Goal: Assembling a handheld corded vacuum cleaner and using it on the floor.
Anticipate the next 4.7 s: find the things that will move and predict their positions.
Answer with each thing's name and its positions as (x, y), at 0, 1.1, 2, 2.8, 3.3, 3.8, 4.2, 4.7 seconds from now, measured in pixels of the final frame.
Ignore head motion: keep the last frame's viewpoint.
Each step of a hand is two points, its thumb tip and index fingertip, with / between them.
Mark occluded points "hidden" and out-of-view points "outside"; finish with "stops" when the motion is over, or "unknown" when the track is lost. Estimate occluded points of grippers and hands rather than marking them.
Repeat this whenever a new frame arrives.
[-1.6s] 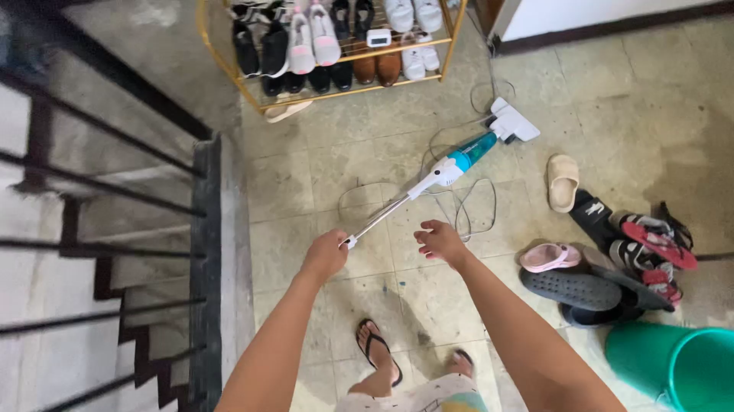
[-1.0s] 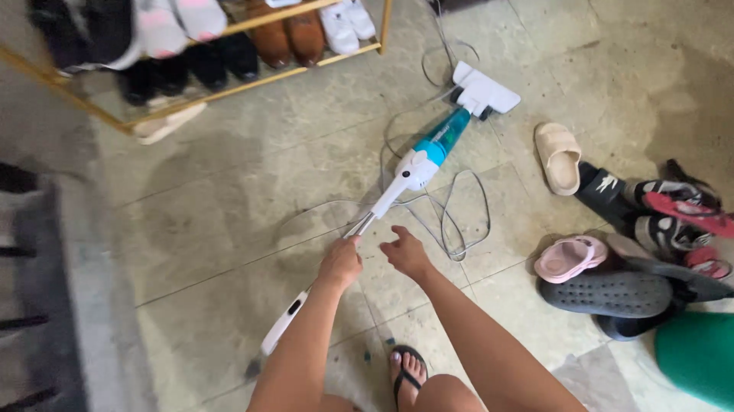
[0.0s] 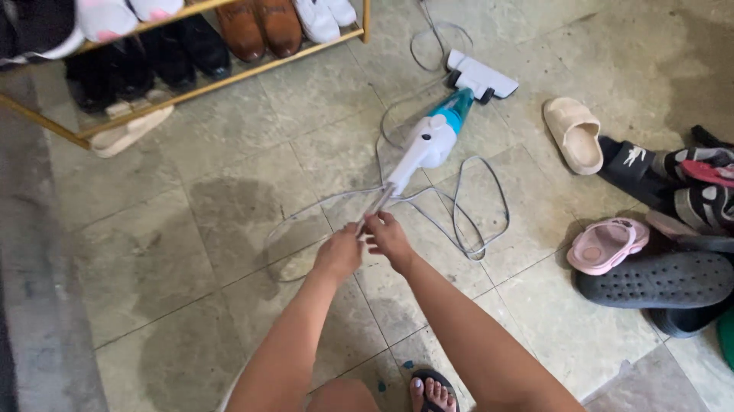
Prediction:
white and teal stick vacuum cleaner: (427, 144) (489, 163) (509, 184) (494, 172) (520, 180) (651, 13) outside hidden
left hand: (358, 242)/(355, 231) (500, 265)/(529, 227) (531, 213)/(531, 217) (510, 187)/(502, 203) (542, 203)/(534, 213) (677, 67)/(655, 96) outside outside
right hand: (368, 215)/(374, 215) (501, 192)/(485, 185) (534, 244)/(548, 228) (561, 242)/(558, 227) (544, 239)/(540, 244) outside unknown

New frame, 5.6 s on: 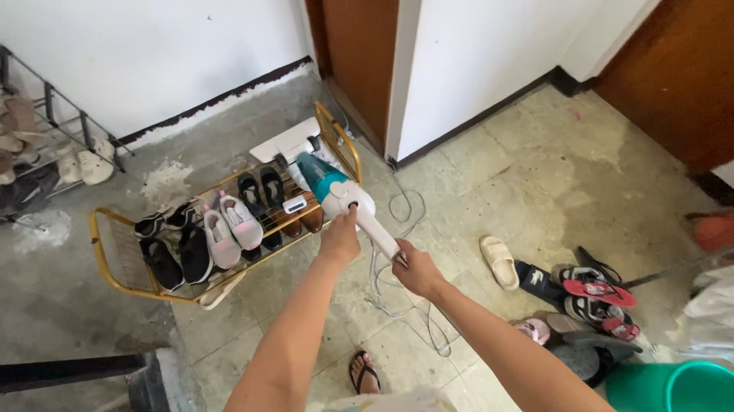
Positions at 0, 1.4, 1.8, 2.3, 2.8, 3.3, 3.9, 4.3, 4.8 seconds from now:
white and teal stick vacuum cleaner: (349, 204) (291, 66) (285, 58) (301, 50) (315, 45) (308, 58) (317, 56) (318, 69) (317, 71)
left hand: (351, 240)/(352, 207) (317, 100)/(323, 104) (319, 88)/(320, 87) (325, 75)/(333, 75) (342, 67)/(344, 67) (331, 74)/(334, 77) (323, 84)/(327, 92) (347, 94)/(348, 99) (340, 88)/(345, 97)
right hand: (395, 264)/(396, 242) (308, 106)/(315, 77) (304, 84)/(308, 62) (312, 52)/(312, 57) (327, 15)/(331, 27) (333, 31)/(332, 44) (332, 47)/(332, 58) (335, 46)/(338, 63) (338, 63)/(342, 68)

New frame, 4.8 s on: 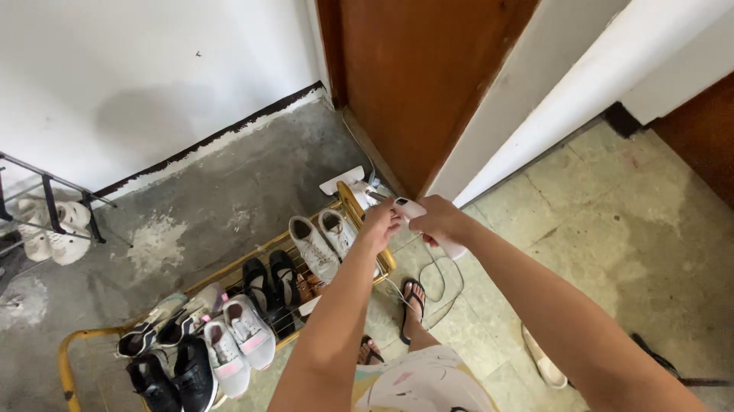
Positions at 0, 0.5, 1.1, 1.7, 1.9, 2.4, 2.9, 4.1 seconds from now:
white and teal stick vacuum cleaner: (367, 193) (355, 168) (335, 135) (306, 126) (298, 112) (299, 98) (288, 135) (194, 163)
left hand: (389, 196)/(396, 206) (362, 208)/(361, 209) (335, 182)/(337, 183) (303, 183)/(305, 181) (302, 181)/(305, 181) (307, 183)/(304, 185) (282, 199)/(283, 197) (187, 251)/(192, 250)
right hand: (412, 225)/(414, 223) (398, 210)/(402, 207) (379, 170)/(379, 156) (358, 154)/(359, 138) (347, 136)/(349, 119) (343, 128)/(341, 117) (323, 167)/(324, 159) (236, 194)/(239, 180)

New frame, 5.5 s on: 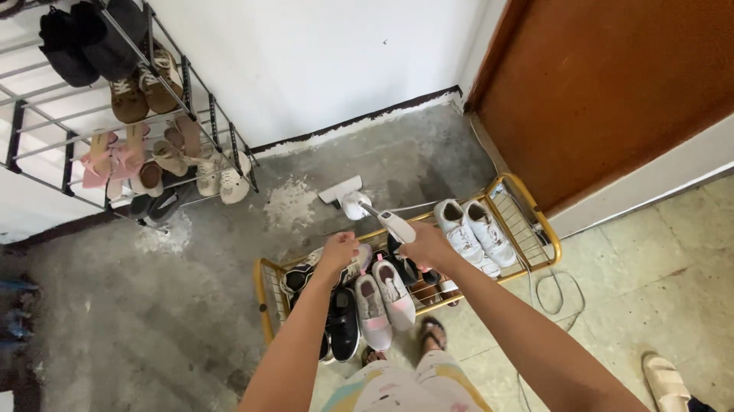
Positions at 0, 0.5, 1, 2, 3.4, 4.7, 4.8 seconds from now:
white and teal stick vacuum cleaner: (357, 205) (335, 159) (325, 161) (268, 192) (424, 202) (454, 193) (451, 191)
left hand: (356, 240)/(355, 235) (336, 238)/(334, 233) (313, 247)/(309, 245) (270, 276)/(275, 270) (456, 205)/(462, 207) (489, 258)/(484, 254) (485, 257)/(481, 254)
right hand: (401, 251)/(396, 232) (371, 202)/(368, 185) (346, 207)/(351, 198) (304, 238)/(307, 224) (472, 228)/(470, 208) (504, 284)/(506, 276) (506, 281)/(507, 276)

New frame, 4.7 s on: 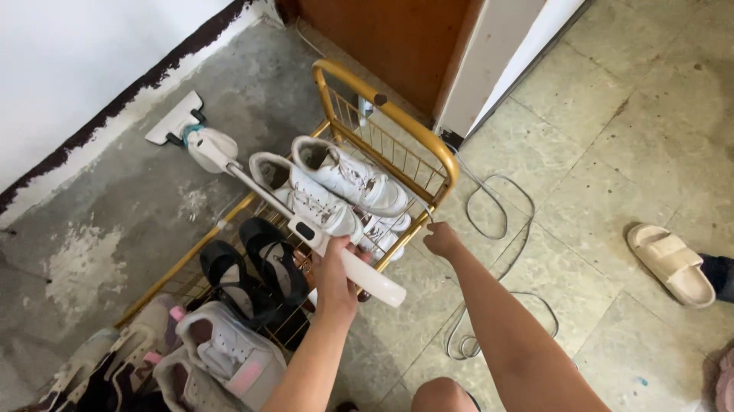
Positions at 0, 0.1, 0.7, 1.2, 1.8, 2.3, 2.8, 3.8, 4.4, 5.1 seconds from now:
white and teal stick vacuum cleaner: (216, 152) (210, 151) (129, 124) (70, 87) outside outside outside outside outside outside
grey power cord: (500, 223) (498, 226) (521, 191) (509, 135) outside (289, 121) stops
left hand: (345, 239)/(340, 232) (339, 238)/(336, 233) (235, 176)/(238, 191) (177, 121)/(189, 134) outside/(87, 10) (65, 1)/(76, 17) (75, 137)/(114, 139) outside outside outside
right hand: (428, 238)/(428, 225) (425, 236)/(426, 226) (543, 80)/(538, 79) outside outside outside outside/(27, 138) (7, 219)/(48, 182) outside outside

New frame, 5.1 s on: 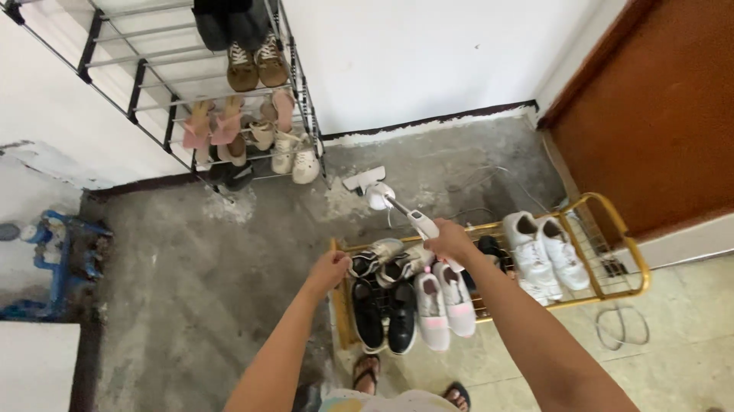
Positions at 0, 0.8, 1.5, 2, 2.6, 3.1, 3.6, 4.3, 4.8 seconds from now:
white and teal stick vacuum cleaner: (381, 196) (357, 156) (352, 207) (286, 237) (271, 217) (274, 216) (274, 216) (265, 206) (266, 236)
left hand: (348, 257)/(345, 256) (319, 258)/(315, 256) (371, 212)/(385, 222) (321, 211)/(339, 217) (294, 260)/(306, 262) (293, 283)/(285, 278) (291, 277)/(288, 270) (287, 262)/(285, 259) (305, 282)/(303, 277)
right hand: (427, 247)/(428, 229) (375, 204)/(384, 194) (373, 226)/(380, 224) (319, 237)/(319, 231) (290, 284)/(292, 267) (282, 301)/(296, 277) (284, 297)/(298, 274) (287, 277)/(294, 255) (288, 303)/(298, 283)

